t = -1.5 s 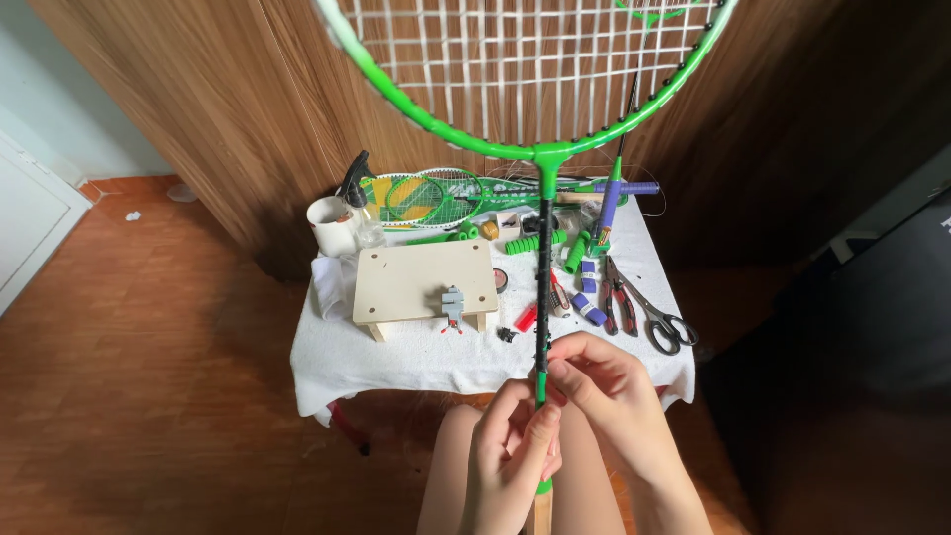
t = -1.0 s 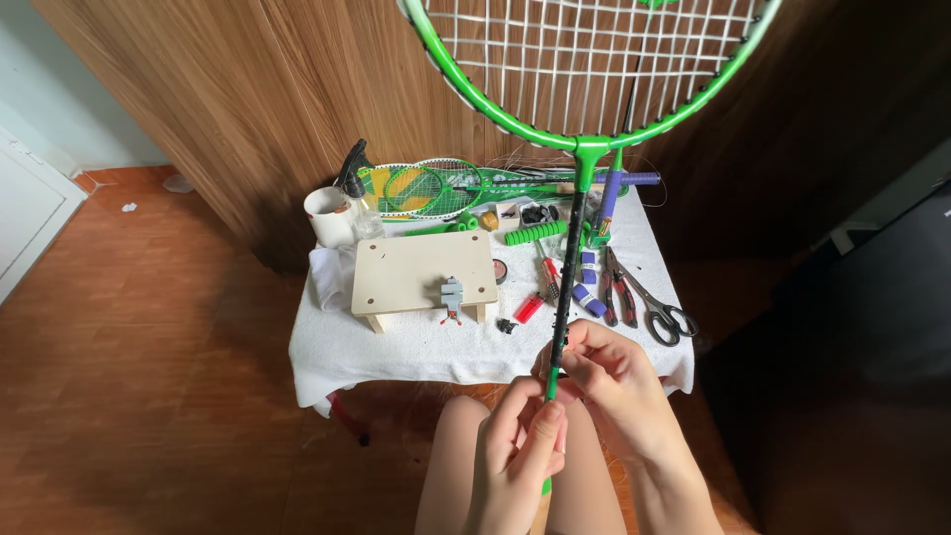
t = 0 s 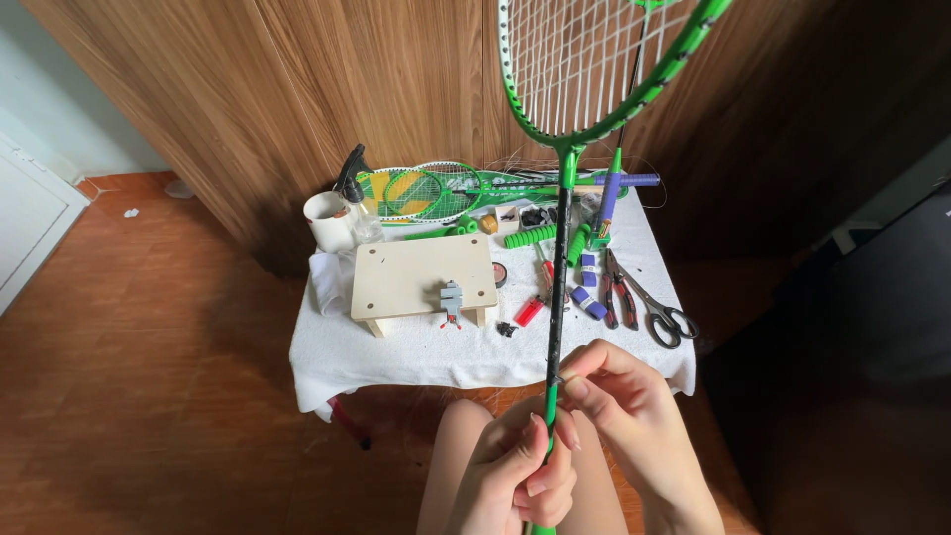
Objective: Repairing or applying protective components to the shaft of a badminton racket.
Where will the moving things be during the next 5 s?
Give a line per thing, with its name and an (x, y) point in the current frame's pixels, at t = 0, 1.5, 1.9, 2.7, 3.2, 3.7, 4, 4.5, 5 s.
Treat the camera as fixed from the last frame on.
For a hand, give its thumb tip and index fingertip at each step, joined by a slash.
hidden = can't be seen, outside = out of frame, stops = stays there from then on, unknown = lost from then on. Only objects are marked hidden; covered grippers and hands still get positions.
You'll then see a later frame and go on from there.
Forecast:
green and white badminton racket with bare wooden handle: (571, 149) (600, 173) (603, 173) (583, 163) (537, 160) (506, 189) (508, 186) (546, 177) (520, 158)
left hand: (536, 416)/(562, 449) (555, 397)/(559, 381) (559, 398)/(567, 390) (547, 391)/(576, 397) (547, 363)/(555, 330) (547, 360)/(552, 349) (550, 358)/(543, 354) (564, 356)/(574, 331) (524, 346)/(541, 365)
right hand: (572, 385)/(567, 386) (559, 367)/(573, 356) (568, 367)/(580, 357) (590, 382)/(591, 349) (584, 447)/(547, 442) (576, 449)/(550, 445) (575, 448)/(545, 453) (596, 436)/(560, 453) (655, 331)/(678, 321)

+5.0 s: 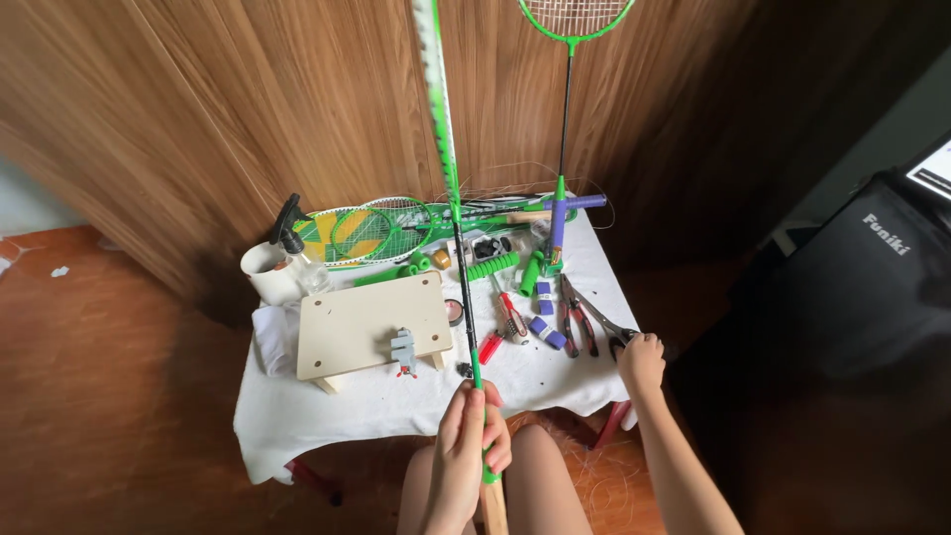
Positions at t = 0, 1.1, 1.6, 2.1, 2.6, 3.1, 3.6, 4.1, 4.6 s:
green and white badminton racket with bare wooden handle: (455, 199) (507, 195) (510, 205) (522, 218) (531, 245) (534, 240) (542, 258) (533, 245) (532, 246)
black-handled scissors: (609, 325) (619, 354) (623, 360) (632, 351) (626, 349) (629, 347) (621, 349) (621, 353) (611, 366)
left hand: (475, 391)/(494, 409) (481, 428)/(502, 464) (480, 451)/(498, 482) stops
right hand: (617, 347)/(637, 335) (675, 357)/(690, 320) (690, 359)/(696, 322) (706, 354)/(707, 299) (708, 326)/(710, 291) (683, 344)/(694, 284) (697, 325)/(699, 289) (686, 356)/(682, 302) (685, 356)/(673, 312)

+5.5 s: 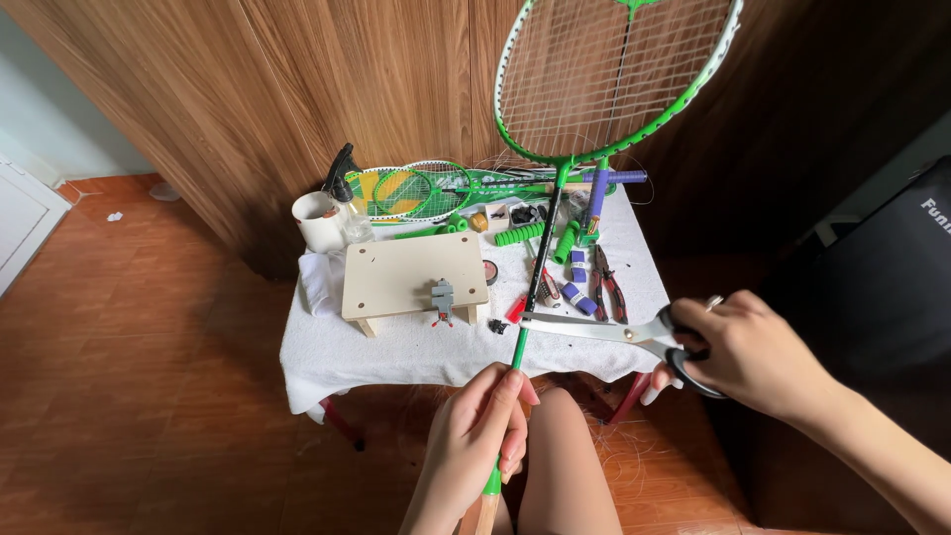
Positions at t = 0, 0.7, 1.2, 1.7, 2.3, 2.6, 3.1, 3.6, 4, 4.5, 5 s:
green and white badminton racket with bare wooden handle: (565, 166) (531, 150) (490, 146) (490, 162) (473, 155) (462, 170) (481, 154) (466, 171) (446, 171) (451, 169) (465, 171)
black-handled scissors: (632, 336) (656, 302) (638, 294) (655, 293) stops
left hand: (515, 376)/(531, 408) (512, 358)/(539, 382) (508, 342)/(536, 357) (533, 344)/(533, 309) (524, 326)/(519, 305) (519, 330)/(507, 324) (518, 334)/(517, 315) (522, 338)/(512, 314) (520, 338)/(505, 322) (511, 330)/(506, 324) (524, 339)/(515, 307)
right hand: (679, 370)/(666, 314) (648, 329)/(677, 322) (631, 319)/(652, 310) (525, 437)/(540, 393) (542, 435)/(557, 398) (534, 454)/(538, 416) (556, 474)/(539, 445) (549, 458)/(561, 413) (544, 464)/(547, 429) (563, 483)/(535, 464) (547, 466)/(553, 430)

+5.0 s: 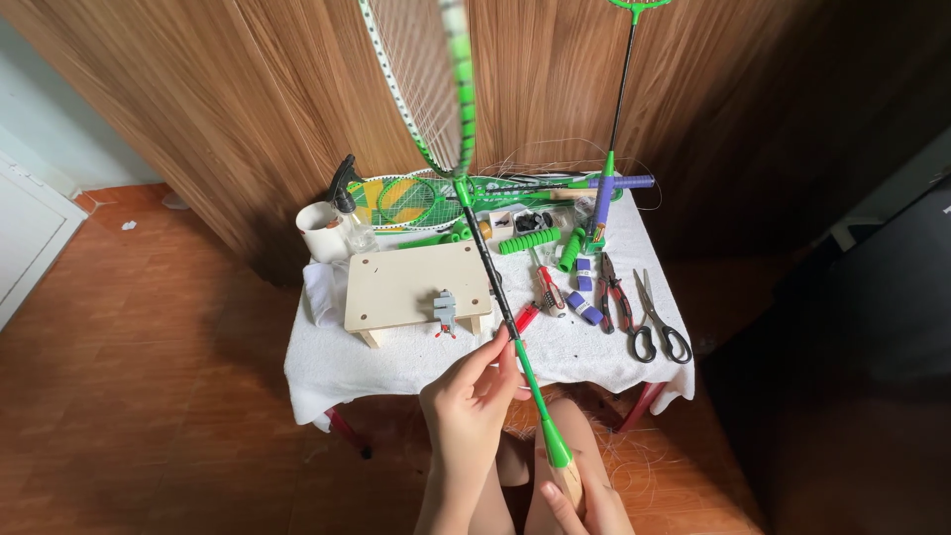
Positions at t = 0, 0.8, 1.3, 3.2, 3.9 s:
green and white badminton racket with bare wooden handle: (459, 184) (453, 191) (456, 193) (485, 181) (456, 186)
left hand: (515, 358)/(506, 325) (514, 348)/(499, 343) (504, 345)/(496, 344) (516, 339)/(523, 329) (513, 349)/(501, 335)
right hand: (546, 484)/(552, 445) (549, 491)/(534, 463) (574, 494)/(538, 490) (609, 477)/(567, 498) (562, 467)/(560, 429)

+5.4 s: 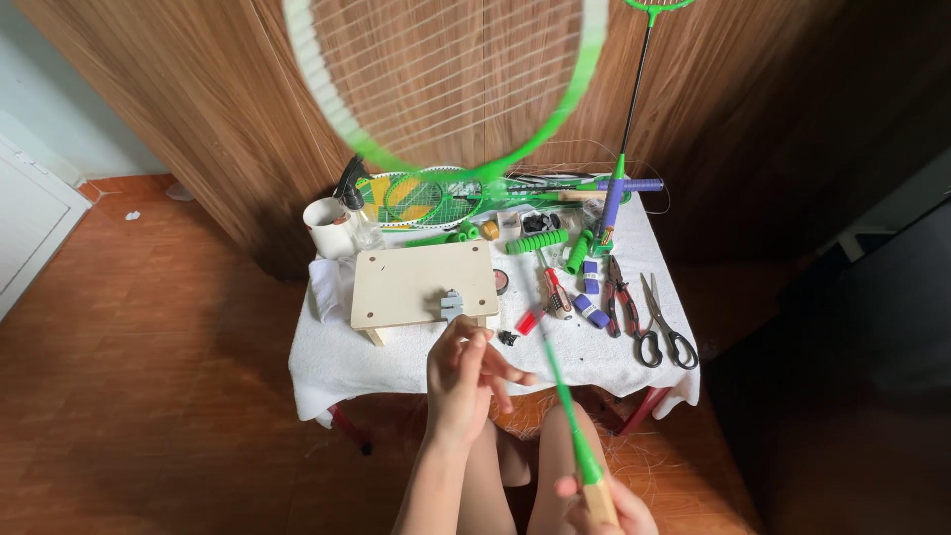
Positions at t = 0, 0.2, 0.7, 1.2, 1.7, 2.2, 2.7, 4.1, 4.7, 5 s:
green and white badminton racket with bare wooden handle: (492, 177) (579, 155) (569, 185) (525, 179) (526, 176) (531, 179) (536, 172) (562, 161) (569, 167) (583, 171)
left hand: (485, 336)/(495, 344) (507, 330)/(516, 318) (503, 345)/(497, 337) (499, 354)/(493, 325) (541, 338)/(575, 325) (548, 343)/(572, 322) (560, 397)/(596, 407) (545, 430)/(573, 439) (531, 430)/(566, 471) (541, 440)/(574, 481)
right hand: (608, 470)/(570, 483) (629, 448)/(587, 446) (639, 461)/(588, 455) (627, 449)/(578, 441) (578, 460)/(581, 419) (568, 486)/(579, 439) (572, 500)/(587, 461) (561, 383)/(555, 388) (572, 425)/(571, 411) (577, 432)/(580, 420)

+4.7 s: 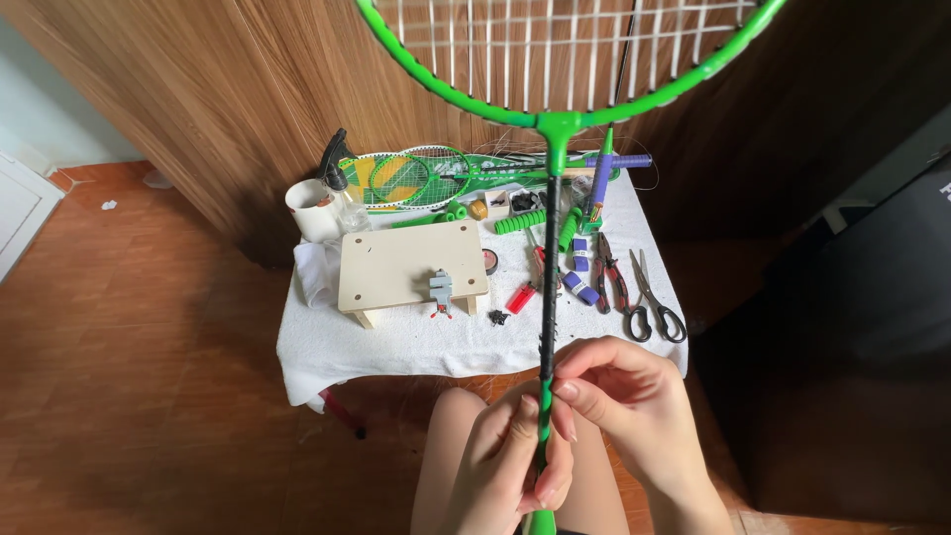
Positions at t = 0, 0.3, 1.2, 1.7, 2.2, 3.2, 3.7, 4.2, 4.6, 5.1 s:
green and white badminton racket with bare wooden handle: (557, 131) (571, 134) (557, 155) (574, 160) (571, 155) (546, 150) (563, 159) (529, 152) (532, 150) (545, 153)
left hand: (525, 396)/(560, 435) (535, 405)/(568, 444) (535, 390)/(554, 399) (536, 385)/(551, 391) (529, 370)/(536, 365) (526, 355)/(524, 340) (526, 351)/(532, 339) (523, 342)/(538, 342) (531, 345)/(543, 343) (533, 347)/(541, 343)
right hand: (566, 390)/(564, 377) (571, 398)/(574, 385) (558, 383)/(557, 367) (560, 359)/(559, 350) (546, 348)/(549, 340) (543, 333)/(538, 315) (542, 321)/(549, 315) (553, 331)/(551, 322) (550, 325)/(548, 316) (546, 321)/(542, 314)

